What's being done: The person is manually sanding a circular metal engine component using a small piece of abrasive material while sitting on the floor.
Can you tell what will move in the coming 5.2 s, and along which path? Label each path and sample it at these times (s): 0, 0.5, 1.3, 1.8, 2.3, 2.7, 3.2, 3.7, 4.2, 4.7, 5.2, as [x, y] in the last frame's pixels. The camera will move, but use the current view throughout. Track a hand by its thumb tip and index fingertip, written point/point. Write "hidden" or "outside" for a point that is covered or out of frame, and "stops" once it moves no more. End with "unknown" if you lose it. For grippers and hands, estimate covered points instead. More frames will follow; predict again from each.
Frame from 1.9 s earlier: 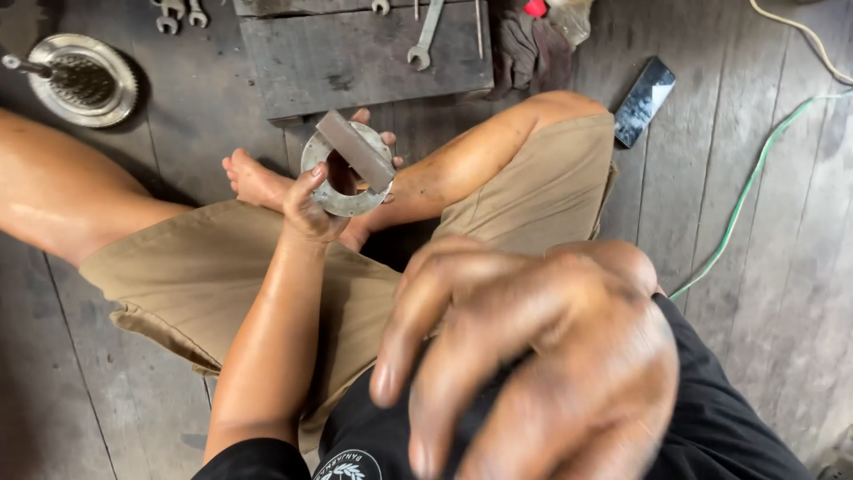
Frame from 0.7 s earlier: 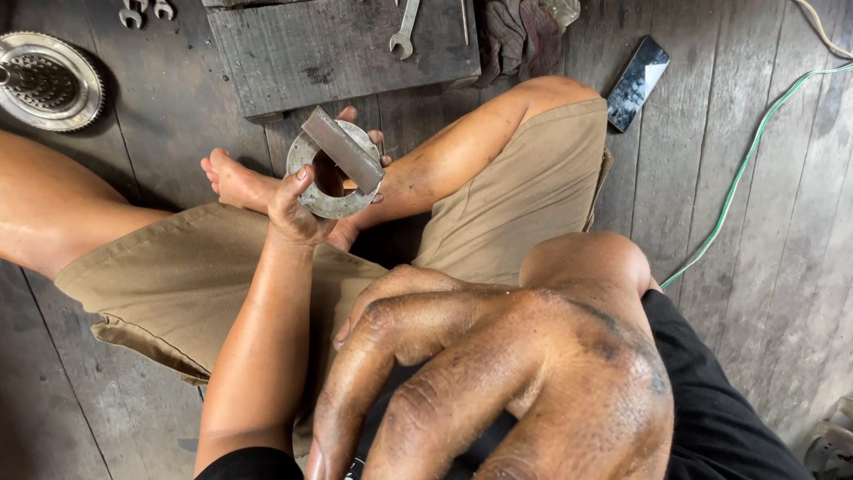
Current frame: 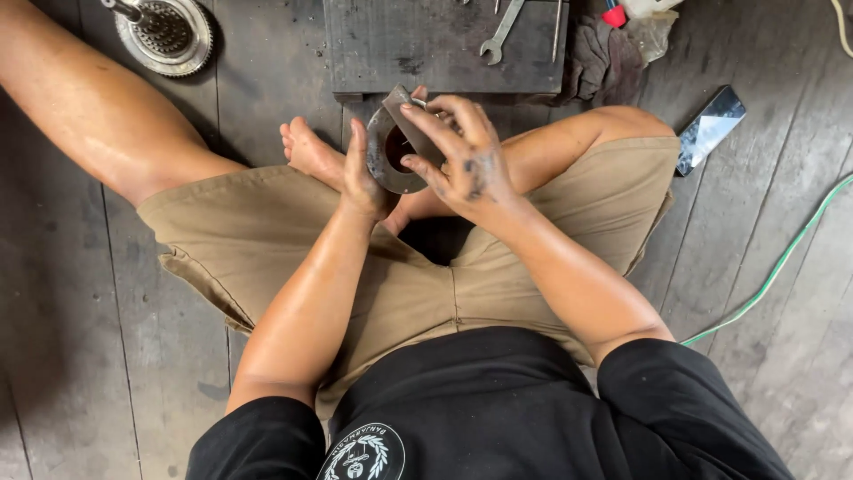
flat brown abrasive stone: [412, 123] [399, 128] [407, 141] [400, 128] [418, 146] [419, 126] [424, 118] [402, 141] [414, 129] [420, 130] [409, 151]
left hand: [352, 120]/[405, 98] [353, 121]/[314, 123] [369, 95]/[421, 102] [358, 111]/[417, 102] [358, 111]/[420, 104] [360, 113]/[423, 108] [361, 110]/[418, 111] [353, 114]/[410, 106] [356, 119]/[413, 116] [364, 121]/[419, 115] [365, 125]/[415, 108]
right hand: [404, 155]/[404, 105] [404, 153]/[393, 115] [403, 171]/[384, 137] [404, 166]/[391, 139] [419, 167]/[395, 139] [421, 167]/[403, 138] [424, 151]/[409, 115] [410, 165]/[391, 131] [413, 166]/[400, 142] [422, 160]/[404, 128] [420, 168]/[400, 137]

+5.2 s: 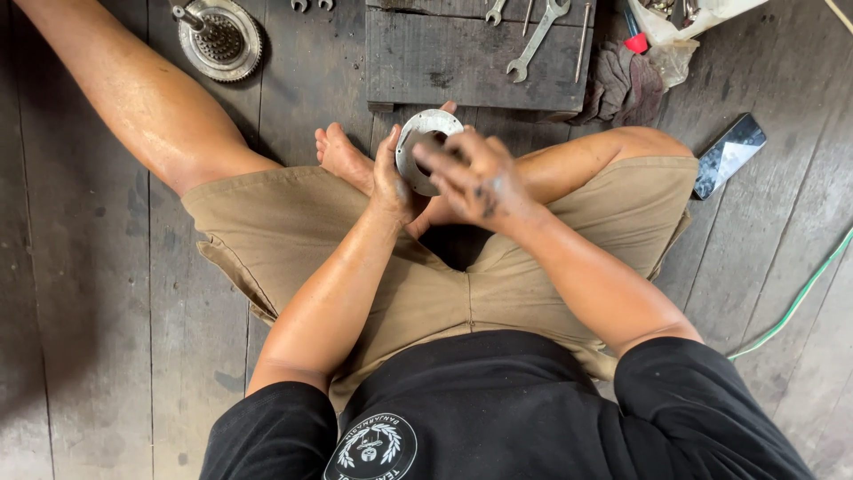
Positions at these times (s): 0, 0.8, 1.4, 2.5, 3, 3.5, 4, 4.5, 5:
round silver metal ring part: [432, 152] [442, 168] [440, 168] [449, 162] stops
flat brown abrasive stone: [429, 152] hidden hidden [457, 143] [452, 146] [447, 145] [444, 139] [429, 165] [425, 172]
left hand: [388, 125]/[437, 113] [394, 144]/[464, 118] [399, 142]/[469, 117] [408, 127]/[457, 117] [409, 125]/[459, 125] [411, 128]/[462, 123] [408, 127]/[457, 118] [408, 130]/[456, 112] [407, 127]/[459, 109]
right hand: [439, 169]/[422, 139] [432, 266]/[434, 156] [420, 271]/[410, 173] [451, 165]/[445, 130] [442, 170]/[440, 140] [448, 171]/[439, 136] [443, 171]/[436, 143] [441, 179]/[430, 155] [441, 183]/[431, 159]

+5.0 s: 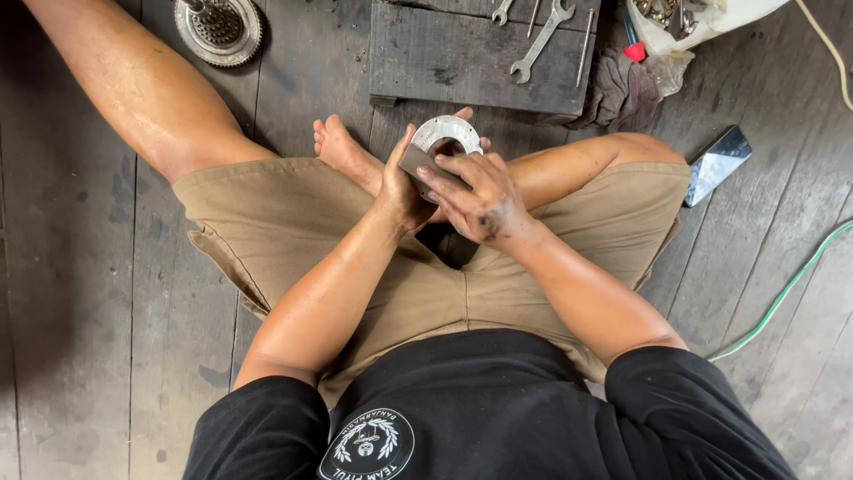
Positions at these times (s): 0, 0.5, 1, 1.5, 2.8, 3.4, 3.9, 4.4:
round silver metal ring part: [446, 156] [439, 150] [440, 159] [442, 161] [430, 160] [422, 145] [418, 139] [419, 136]
flat brown abrasive stone: [425, 169] [434, 142] [448, 132] [438, 140] [416, 170] [417, 154] [399, 151] [406, 142]
left hand: [409, 123]/[461, 108] [397, 121]/[451, 122] [400, 131]/[453, 108] [397, 127]/[452, 109] [398, 122]/[450, 109] [387, 96]/[444, 99] [382, 84]/[442, 100] [381, 86]/[439, 90]
right hand: [441, 181]/[432, 156] [443, 169]/[436, 144] [443, 171]/[435, 143] [439, 175]/[431, 146] [428, 184]/[417, 159] [422, 164]/[413, 136] [412, 170]/[407, 142] [422, 161]/[416, 132]

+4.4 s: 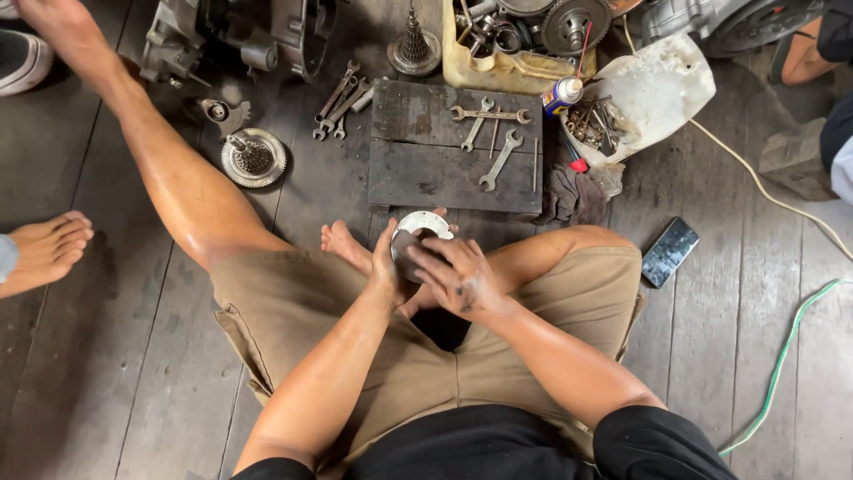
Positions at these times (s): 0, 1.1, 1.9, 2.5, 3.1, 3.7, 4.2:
flat brown abrasive stone: [411, 249] [429, 227] [406, 252] [419, 242] [423, 228] [412, 253] [423, 237]
left hand: [390, 210]/[435, 212] [391, 214]/[428, 218] [394, 209]/[440, 213] [388, 221]/[430, 224] [401, 221]/[445, 209] [405, 226]/[447, 217] [403, 214]/[441, 220]
right hand: [424, 263]/[418, 242] [431, 250]/[421, 223] [420, 268]/[409, 248] [422, 269]/[415, 244] stops

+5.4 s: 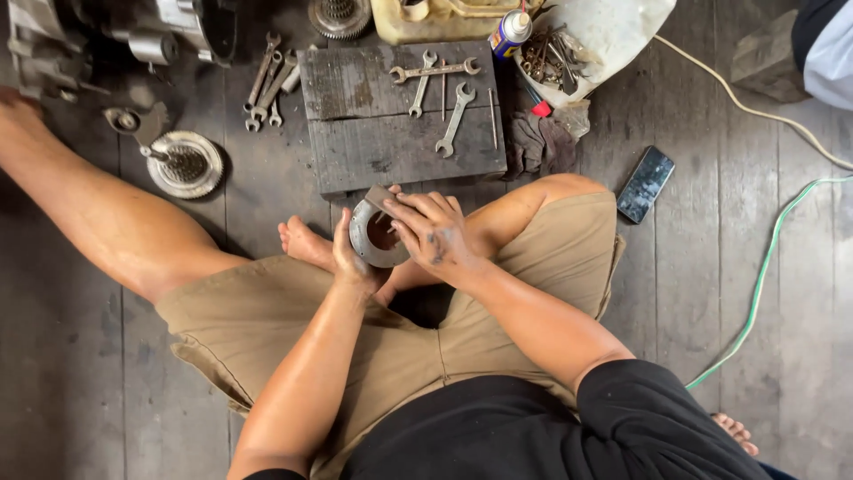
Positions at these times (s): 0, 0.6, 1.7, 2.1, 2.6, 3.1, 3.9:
round silver metal ring part: [381, 232] [376, 224] [387, 210] [392, 211] [393, 198] [391, 191] [464, 205]
flat brown abrasive stone: [385, 203] [368, 216] [389, 192] [391, 193] [389, 186] [386, 194] [474, 215]
left hand: [343, 210]/[388, 186] [338, 211]/[386, 183] [350, 191]/[393, 167] [349, 187]/[399, 174] [340, 177]/[392, 153] [351, 170]/[398, 146] [415, 166]/[482, 147]
right hand: [385, 234]/[378, 211] [379, 237]/[367, 214] [393, 219]/[386, 194] [395, 218]/[387, 196] [393, 213]/[380, 187] [388, 216]/[378, 197] [458, 250]/[451, 219]

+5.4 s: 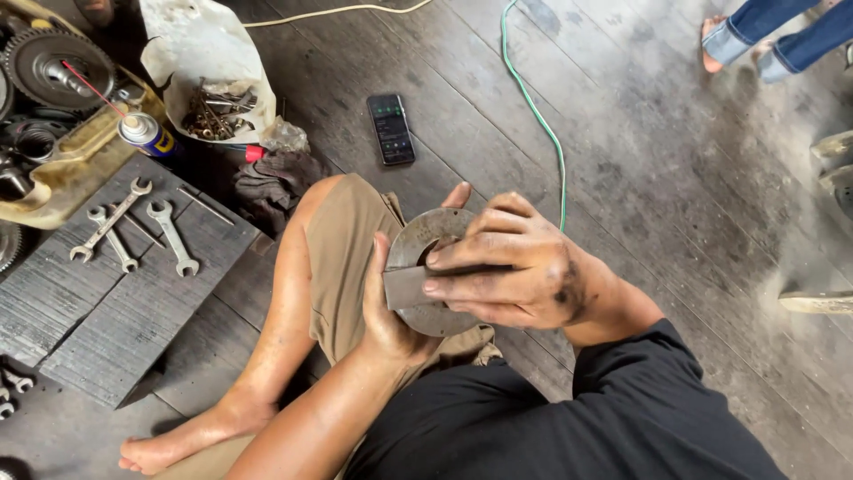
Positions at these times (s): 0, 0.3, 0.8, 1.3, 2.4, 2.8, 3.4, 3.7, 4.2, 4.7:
round silver metal ring part: [441, 271] [437, 266] [389, 276] [219, 354] [290, 334] [276, 340] [296, 320] [279, 332] stops
flat brown abrasive stone: [424, 287] [426, 220] [373, 311] [195, 385] [239, 330] [257, 366] [255, 342] [250, 366] [252, 352] [246, 337]
left hand: [379, 229]/[461, 194] [372, 218]/[455, 183] [318, 250]/[409, 192] [221, 341]/[195, 345] [234, 354]/[263, 293] [229, 364]/[245, 306] [254, 351]/[261, 299] [232, 358]/[242, 301] [237, 355]/[248, 301] [242, 349]/[245, 302]
right hand: [455, 285]/[432, 270] [455, 272]/[434, 257] [406, 302]/[383, 293] [247, 375]/[205, 373] [283, 355]/[257, 356] [276, 364]/[256, 358] [268, 344]/[252, 338] [272, 365]/[251, 361] [276, 354]/[252, 355] [275, 341]/[238, 356]

